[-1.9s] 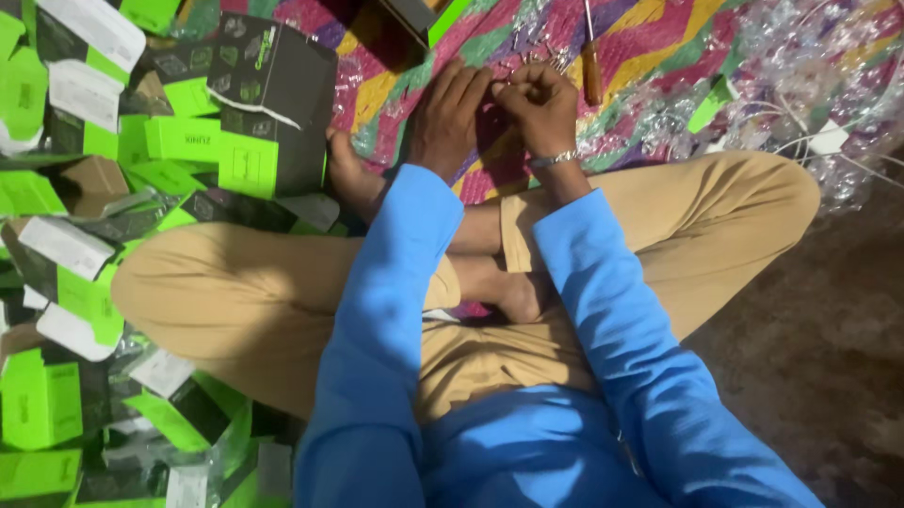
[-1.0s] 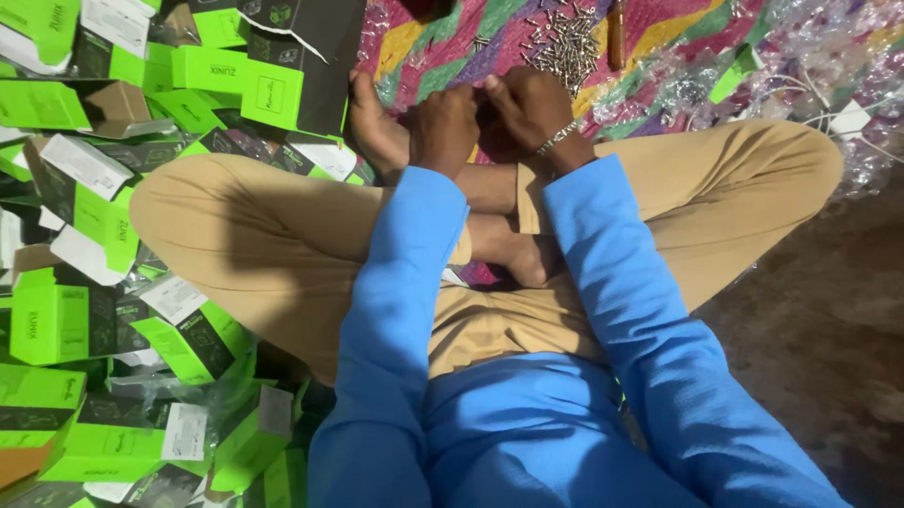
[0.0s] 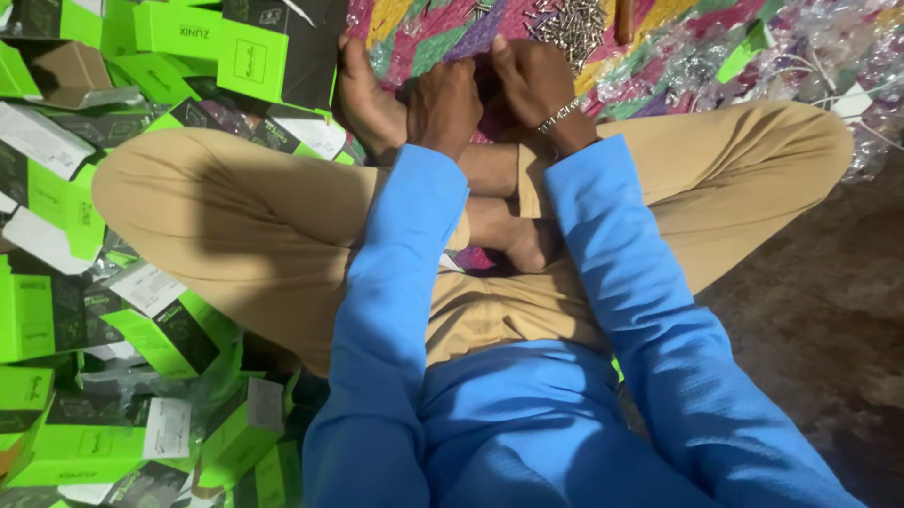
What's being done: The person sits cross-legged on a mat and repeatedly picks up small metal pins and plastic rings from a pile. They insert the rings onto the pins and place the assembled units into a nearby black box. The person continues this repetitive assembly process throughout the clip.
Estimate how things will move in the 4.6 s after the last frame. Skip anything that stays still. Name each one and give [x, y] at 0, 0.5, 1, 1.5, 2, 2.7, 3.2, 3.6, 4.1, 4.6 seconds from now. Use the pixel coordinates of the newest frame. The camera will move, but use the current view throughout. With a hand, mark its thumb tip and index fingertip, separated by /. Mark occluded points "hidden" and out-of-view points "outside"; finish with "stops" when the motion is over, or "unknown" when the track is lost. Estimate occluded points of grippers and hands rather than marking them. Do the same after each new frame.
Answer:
left hand: [471, 76]/[468, 81] [469, 75]/[467, 78] [466, 74]/[464, 66] [470, 73]/[466, 70] [472, 24]/[468, 7] [488, 54]/[501, 45] [484, 49]/[492, 65] [478, 43]/[494, 71] [490, 57]/[491, 56] [483, 59]/[473, 77]
right hand: [499, 38]/[509, 70] [500, 36]/[507, 65] [501, 34]/[512, 68] [500, 36]/[511, 66] [545, 43]/[554, 26] [503, 59]/[503, 47] [490, 70]/[486, 47] [496, 58]/[497, 49] [499, 59]/[506, 49] [515, 65]/[503, 51]

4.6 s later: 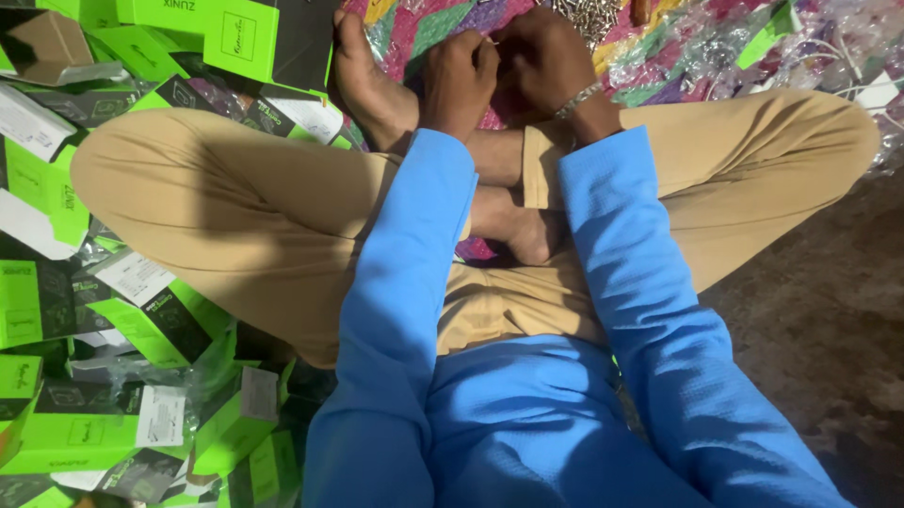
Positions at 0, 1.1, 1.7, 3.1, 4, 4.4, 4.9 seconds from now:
small metal pin: hidden [493, 32] [502, 21] hidden [510, 27] [507, 20] hidden
left hand: [489, 38]/[478, 56] [484, 33]/[498, 5] [500, 25]/[504, 33] [492, 21]/[504, 30] [506, 39]/[514, 38] [501, 31]/[507, 32] [483, 39]/[483, 29]
right hand: [522, 45]/[510, 29] [496, 40]/[500, 25] [510, 23]/[503, 19] [527, 14]/[529, 3] [513, 21]/[512, 12] [515, 15]/[513, 2] [517, 9]/[523, 28]

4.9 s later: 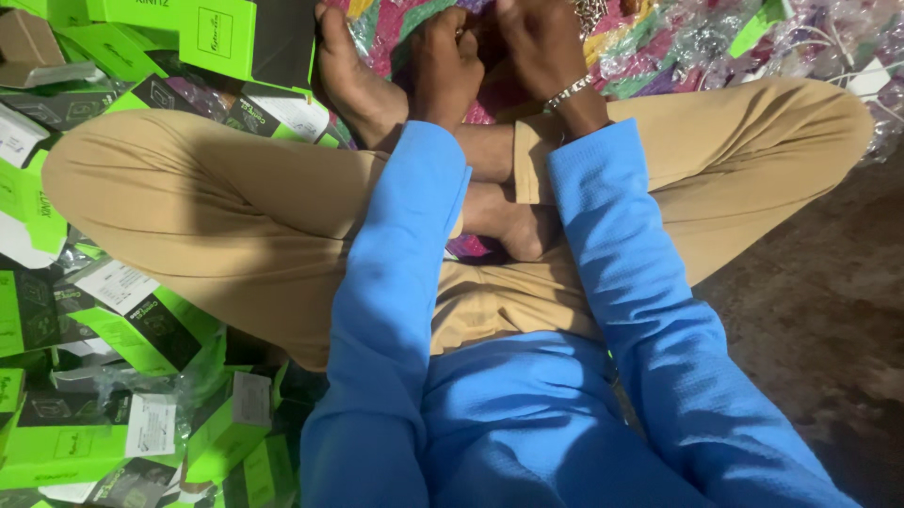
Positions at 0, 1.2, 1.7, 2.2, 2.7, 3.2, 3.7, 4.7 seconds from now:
small metal pin: hidden hidden hidden hidden [486, 7] [473, 24] [474, 18] [477, 36]
left hand: [472, 31]/[472, 21] [469, 37]/[468, 27] [474, 7]/outside [475, 16]/outside [471, 18]/outside [475, 14]/[486, 25] [471, 13]/[482, 31] [473, 35]/[469, 44]
right hand: [505, 0]/[512, 20] [499, 3]/[512, 30] [532, 24]/[532, 13] [524, 7]/outside [502, 10]/[497, 12] [479, 27]/[477, 14] [480, 24]/[475, 15] [500, 40]/[492, 27]

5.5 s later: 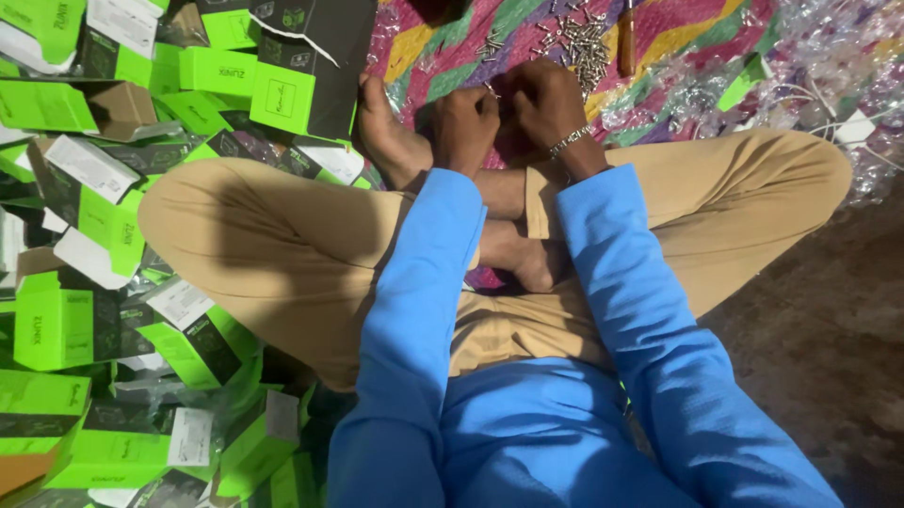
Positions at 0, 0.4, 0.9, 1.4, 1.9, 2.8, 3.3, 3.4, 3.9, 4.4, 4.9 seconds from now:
small metal pin: [493, 92] [496, 69] hidden hidden hidden hidden hidden hidden hidden hidden hidden
left hand: [490, 92]/[486, 104] [496, 74]/[487, 93] [516, 98]/[512, 80] [502, 87]/[499, 83] [503, 91]/[499, 93] [491, 98]/[489, 96] [495, 77]/[491, 80] [495, 72]/[492, 80] [477, 60]/[473, 75] [468, 60]/[468, 74] [503, 89]/[510, 88]
right hand: [518, 95]/[510, 83] [542, 64]/[529, 41] [549, 45]/[520, 24] [531, 58]/[529, 82] [511, 73]/[519, 95] [517, 58]/[517, 73] [492, 71]/[495, 75] [495, 70]/[496, 72] [526, 84]/[534, 57] [551, 68]/[554, 62] [508, 85]/[505, 76]

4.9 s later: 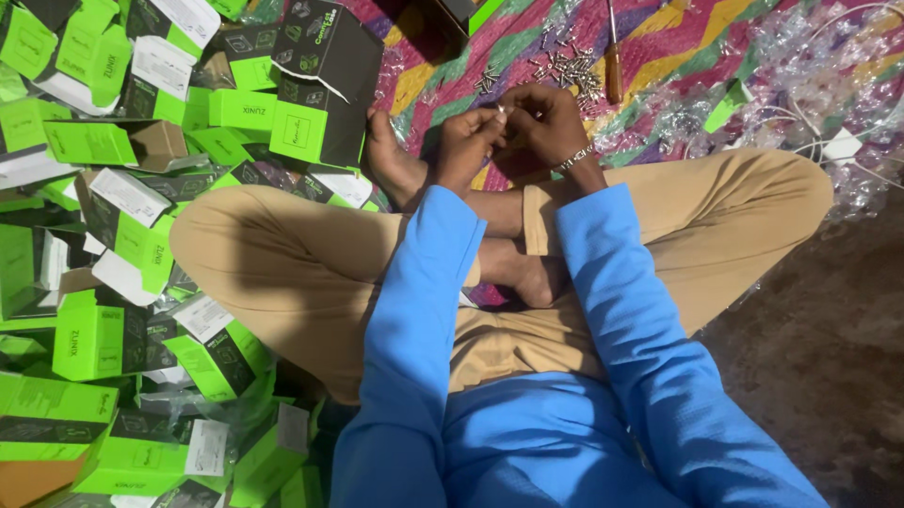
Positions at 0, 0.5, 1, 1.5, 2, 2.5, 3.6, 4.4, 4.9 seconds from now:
small metal pin: [501, 109] [500, 108] [492, 118] [493, 119] [492, 120] [482, 89] hidden hidden hidden
left hand: [503, 117]/[510, 116] [497, 110]/[502, 113] [491, 117]/[487, 120] [491, 116]/[489, 119] [489, 117]/[486, 117] [482, 98]/[480, 76] [492, 111]/[496, 111] [488, 115]/[489, 114] [488, 113]/[489, 112]
right hand: [508, 114]/[505, 105] [507, 110]/[505, 105] [515, 121]/[507, 111] [514, 123]/[502, 113] [524, 113]/[515, 97] [539, 97]/[537, 87] [505, 119]/[504, 101] [510, 121]/[502, 111] [508, 123]/[502, 113]

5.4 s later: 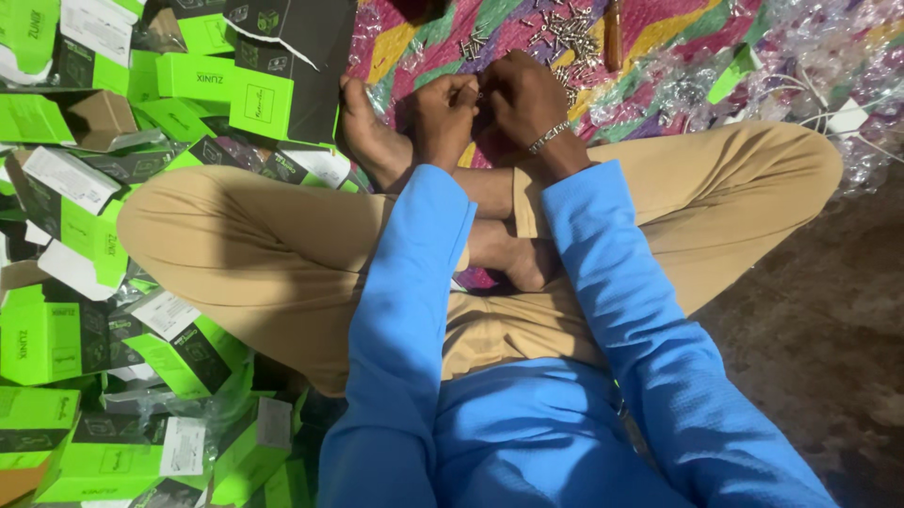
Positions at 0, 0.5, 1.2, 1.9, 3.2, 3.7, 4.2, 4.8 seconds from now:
small metal pin: [479, 93] [472, 62] hidden hidden hidden hidden hidden hidden
left hand: [477, 81]/[479, 77] [473, 69]/[474, 50] [473, 93]/[486, 67] [456, 93]/[460, 89] [448, 87]/[448, 78] [446, 81]/[444, 66] [465, 84]/[461, 77] [465, 92]/[462, 96]
right hand: [497, 91]/[492, 80] [497, 72]/[494, 65] [504, 64]/[514, 58] [492, 89]/[491, 76] [505, 67]/[501, 59] [534, 51]/[533, 40] [498, 75]/[500, 69] [483, 94]/[477, 84]

